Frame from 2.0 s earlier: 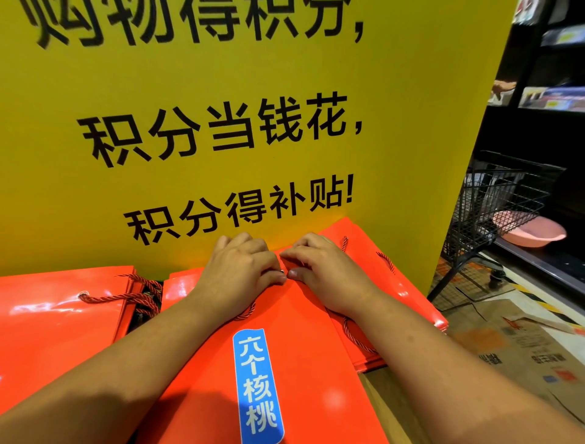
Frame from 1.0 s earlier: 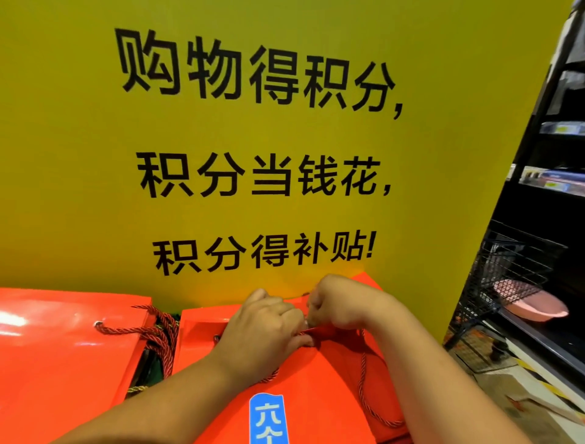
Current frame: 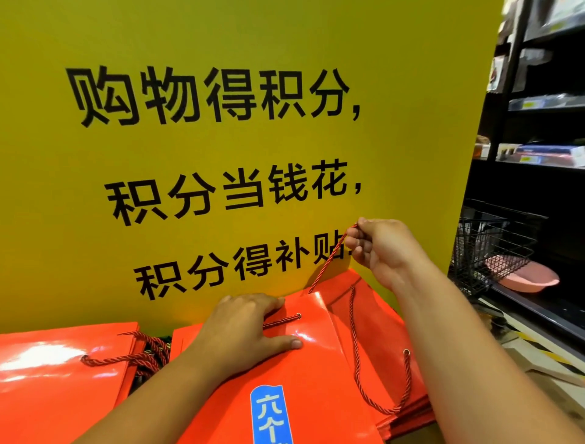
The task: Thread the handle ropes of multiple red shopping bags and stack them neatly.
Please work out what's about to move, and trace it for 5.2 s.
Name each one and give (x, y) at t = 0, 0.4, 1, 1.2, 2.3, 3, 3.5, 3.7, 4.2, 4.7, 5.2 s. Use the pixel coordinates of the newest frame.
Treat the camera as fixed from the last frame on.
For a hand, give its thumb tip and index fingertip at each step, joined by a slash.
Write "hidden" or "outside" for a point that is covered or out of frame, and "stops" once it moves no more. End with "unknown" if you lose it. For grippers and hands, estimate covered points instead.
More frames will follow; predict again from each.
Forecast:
red paper shopping bag with rope handles: (271, 389) (270, 385) (259, 404) (257, 404) (263, 361) (291, 322) (301, 351) (300, 349) (296, 360) (295, 360) (291, 354)
left hand: (303, 339)/(287, 291) (284, 322)/(280, 321) (214, 267)/(185, 288) (203, 276)/(174, 289) (242, 254)/(228, 262) (196, 328)/(185, 331) (216, 360)/(202, 340) (219, 361)/(211, 346) (274, 354)/(233, 322) (276, 358)/(233, 324) (260, 337)/(229, 318)
right hand: (359, 221)/(353, 225) (314, 306)/(315, 294) (297, 334)/(299, 308) (295, 335)/(302, 312) (310, 267)/(310, 309) (389, 307)/(383, 280) (366, 328)/(373, 308) (362, 324)/(371, 303) (329, 333)/(333, 292) (321, 349)/(324, 302) (334, 318)/(341, 297)

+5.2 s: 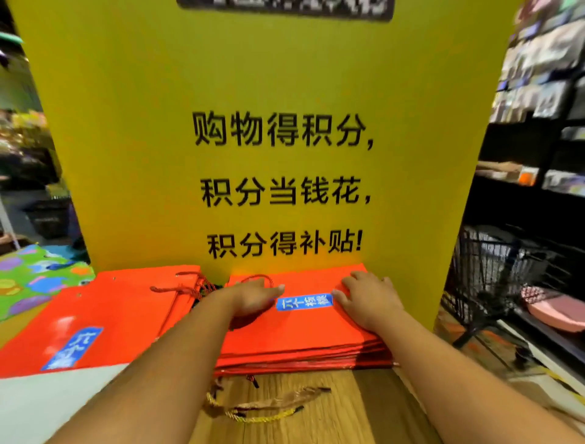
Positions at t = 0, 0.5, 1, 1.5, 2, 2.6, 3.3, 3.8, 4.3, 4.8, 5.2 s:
red paper shopping bag with rope handles: (302, 309) (386, 320) stops
red paper shopping bag with rope handles: (82, 343) (96, 374) (67, 384) (74, 391) (62, 350) (267, 257) (303, 328) (302, 328) (297, 323) (296, 320) (297, 332)
left hand: (281, 290)/(263, 279) (116, 342)/(113, 335) (25, 376)/(19, 350) (79, 371)/(58, 337) (11, 267)/outside (180, 166)/(178, 153) (265, 269)/(261, 248) (264, 282)/(261, 262) stops
right hand: (334, 288)/(343, 278) (219, 294)/(225, 289) (116, 366)/(155, 341) (143, 368)/(154, 332) (168, 328)/(164, 286) (331, 157)/(337, 147) (344, 283)/(355, 290) (312, 245)/(308, 252) (305, 189)/(294, 194) (286, 198)/(267, 203) (265, 269)/(266, 270)

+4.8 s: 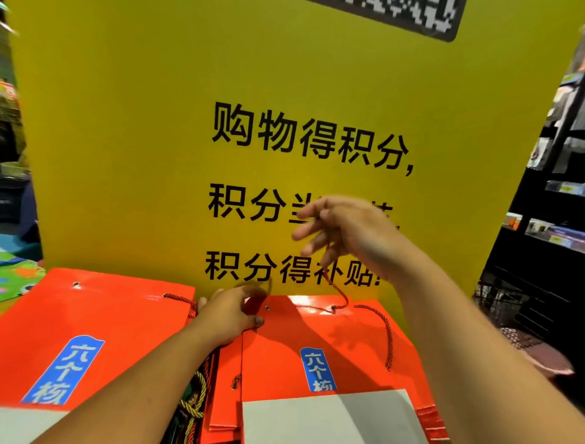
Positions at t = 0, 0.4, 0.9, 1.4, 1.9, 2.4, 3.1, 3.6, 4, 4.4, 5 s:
red paper shopping bag with rope handles: (320, 377) (311, 387) (305, 396) (304, 396) (304, 391) (310, 384) (314, 395) (314, 383) (315, 379) (308, 384) (312, 379)
left hand: (264, 313)/(265, 284) (265, 314)/(265, 288) (264, 316)/(263, 293) (259, 309)/(266, 296) (271, 311)/(264, 293) (268, 319)/(260, 313) (267, 317)/(259, 311) (265, 305)/(263, 295) (265, 303)/(262, 297) (257, 299)/(257, 299) (260, 289)/(258, 290)
right hand: (324, 220)/(300, 224) (274, 299)/(275, 300) (273, 309)/(274, 306) (268, 312)/(265, 311) (271, 302)/(270, 305) (277, 302)/(276, 298) (292, 282)/(287, 284) (350, 248)/(346, 243) (320, 258)/(326, 247) (267, 327)/(275, 320) (307, 263)/(341, 278)

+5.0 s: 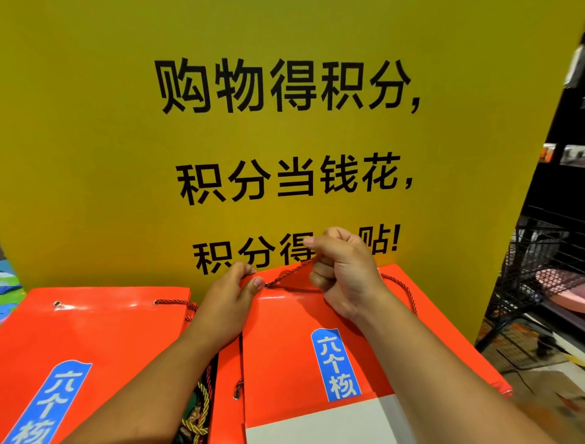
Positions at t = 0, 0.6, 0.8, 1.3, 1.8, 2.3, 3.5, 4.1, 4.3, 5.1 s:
red paper shopping bag with rope handles: (329, 371) (333, 353) (335, 348) (394, 306) (330, 367) (307, 370) (308, 388) (309, 370) (286, 388) (277, 426)
left hand: (259, 277)/(257, 278) (247, 270)/(246, 269) (232, 259)/(231, 258) (262, 266)/(272, 242) (269, 288)/(270, 277) (241, 288)/(225, 242) (297, 319)/(301, 305) (309, 313)/(304, 306) (297, 314)/(291, 311) (310, 327)/(306, 327)
right hand: (304, 241)/(345, 252) (337, 237)/(339, 224) (362, 299)/(361, 288) (412, 209)/(395, 223) (309, 333)/(285, 301) (334, 301)/(329, 300) (314, 325)/(315, 321) (335, 294)/(334, 273) (321, 308)/(323, 284) (314, 325)/(312, 304)

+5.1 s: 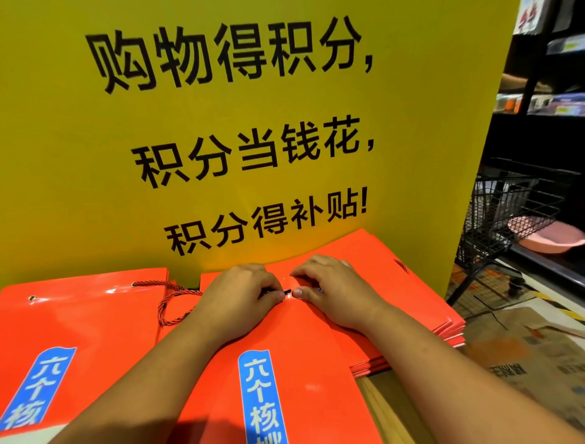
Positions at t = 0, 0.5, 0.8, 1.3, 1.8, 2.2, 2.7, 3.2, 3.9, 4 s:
red paper shopping bag with rope handles: (263, 380) (264, 377) (264, 378) (267, 347) (263, 352) (265, 346) (264, 339) (275, 339) (271, 341) (267, 344)
left hand: (286, 291)/(283, 292) (285, 290)/(277, 293) (293, 292)/(280, 281) (294, 305)/(272, 296) (295, 306)/(278, 306) (294, 300)/(271, 297) (296, 295)/(280, 270) (288, 286)/(285, 258) (188, 219)/(199, 253) (171, 213)/(178, 253)
right hand: (291, 289)/(289, 270) (291, 289)/(288, 271) (295, 291)/(293, 274) (294, 267)/(312, 280) (293, 293)/(298, 295) (289, 283)/(295, 288) (341, 189)/(338, 195) (353, 181)/(345, 187) (297, 278)/(298, 268) (295, 277)/(300, 271)

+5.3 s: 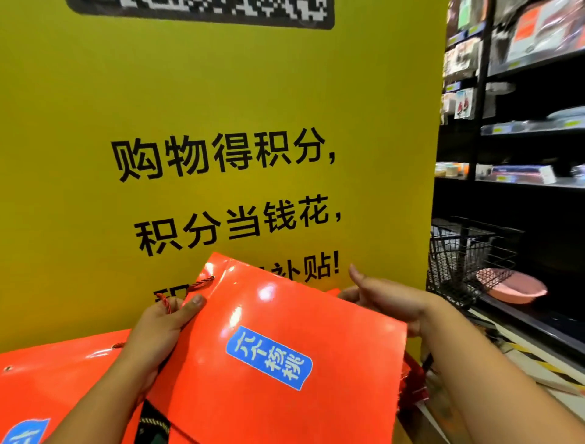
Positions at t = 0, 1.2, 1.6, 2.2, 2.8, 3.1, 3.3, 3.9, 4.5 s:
red paper shopping bag with rope handles: (272, 362) (322, 342) (298, 346) (281, 366) (277, 369) (280, 374) (281, 375) (284, 364) (284, 364)
left hand: (206, 298)/(197, 315) (219, 329)/(223, 324) (221, 359)/(222, 333) (213, 339)/(214, 331) (265, 387)/(238, 332) (265, 404)/(243, 337) (266, 404)/(244, 336) (147, 401)/(154, 371) outside
right hand: (343, 269)/(325, 310) (403, 308)/(396, 303) (388, 317)/(389, 325) (362, 328)/(393, 347) (309, 348)/(320, 307) (307, 361)/(319, 315) (307, 363)/(319, 316) (293, 344)/(298, 332) outside/(122, 432)

